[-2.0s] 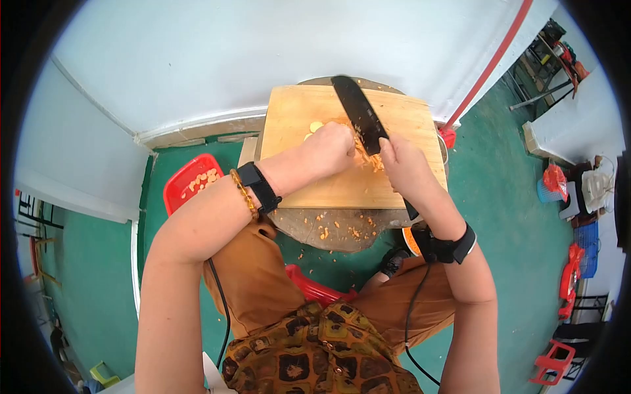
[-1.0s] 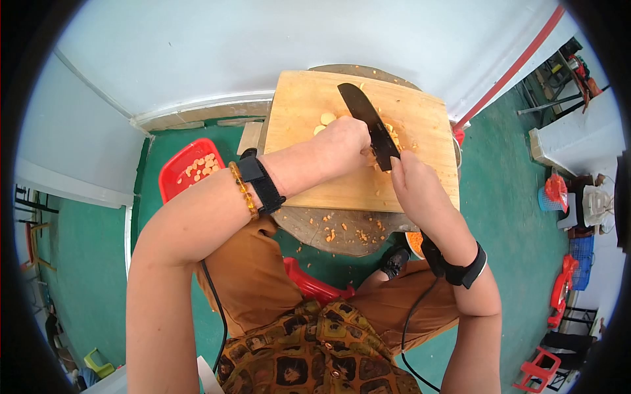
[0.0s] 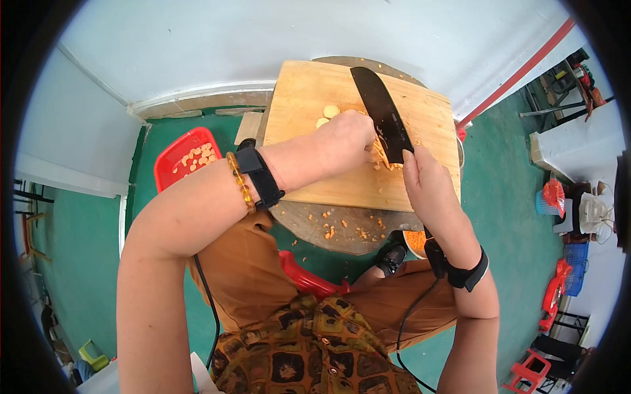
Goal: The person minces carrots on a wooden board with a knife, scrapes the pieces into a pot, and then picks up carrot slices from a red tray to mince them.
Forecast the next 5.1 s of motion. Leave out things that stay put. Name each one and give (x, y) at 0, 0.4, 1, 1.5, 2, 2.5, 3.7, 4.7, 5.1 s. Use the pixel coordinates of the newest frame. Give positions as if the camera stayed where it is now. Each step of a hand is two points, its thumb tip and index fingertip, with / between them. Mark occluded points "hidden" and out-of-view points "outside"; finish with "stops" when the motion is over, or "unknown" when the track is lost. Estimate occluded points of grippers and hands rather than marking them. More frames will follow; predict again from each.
black kitchen knife: (385, 117) (381, 122) (379, 128) (383, 112) (379, 122) (371, 118) (379, 128) (382, 117) (380, 127)
right hand: (405, 155)/(412, 167) (401, 159)/(409, 171) (397, 167)/(406, 177) (401, 149)/(409, 162) (398, 160)/(404, 171) (387, 150)/(395, 161) (399, 164)/(405, 177) (399, 155)/(406, 168) (399, 166)/(406, 179)

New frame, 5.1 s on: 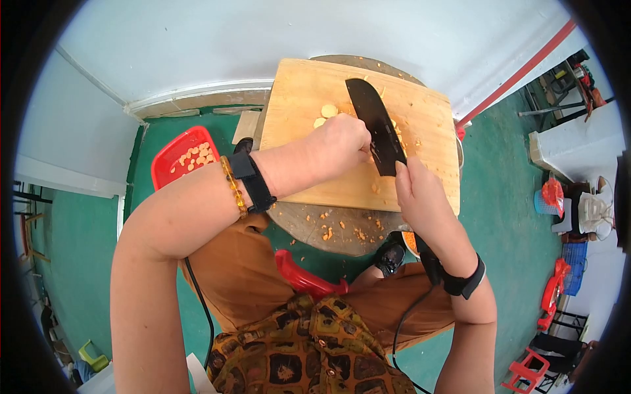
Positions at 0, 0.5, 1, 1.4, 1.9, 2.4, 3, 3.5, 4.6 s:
black kitchen knife: (379, 127) (376, 126) (389, 120) (380, 129) (378, 127) (368, 121) (391, 115) (376, 120) (368, 126)
left hand: (363, 156)/(362, 152) (360, 156)/(357, 150) (359, 152)/(359, 149) (358, 152)/(359, 148) (357, 152)/(359, 149) (357, 152)/(356, 150) (354, 145)/(355, 137) (353, 150)/(352, 148) (353, 151)/(349, 150)
right hand: (398, 167)/(404, 180) (390, 162)/(395, 172) (407, 157)/(408, 170) (398, 165)/(404, 174) (395, 165)/(401, 175) (381, 163)/(386, 170) (407, 150)/(409, 161) (394, 155)/(399, 165) (388, 154)/(394, 168)

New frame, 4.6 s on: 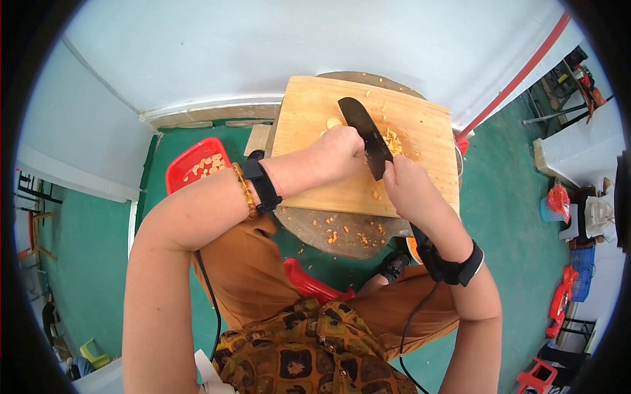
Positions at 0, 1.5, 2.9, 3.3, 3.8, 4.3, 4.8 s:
black kitchen knife: (369, 138) (362, 131) (367, 112) (362, 124) (367, 118) (364, 124) (361, 116)
left hand: (356, 161)/(352, 160) (328, 160)/(326, 127) (353, 158)/(355, 155) (355, 160)/(357, 156) (354, 159)/(356, 155) (356, 159)/(359, 155) (359, 161)/(359, 157)
right hand: (387, 163)/(393, 176) (378, 157)/(385, 166) (384, 148)/(389, 154) (381, 153)/(387, 163) (383, 141)/(387, 152) (382, 153)/(389, 164) (371, 140)/(377, 151)

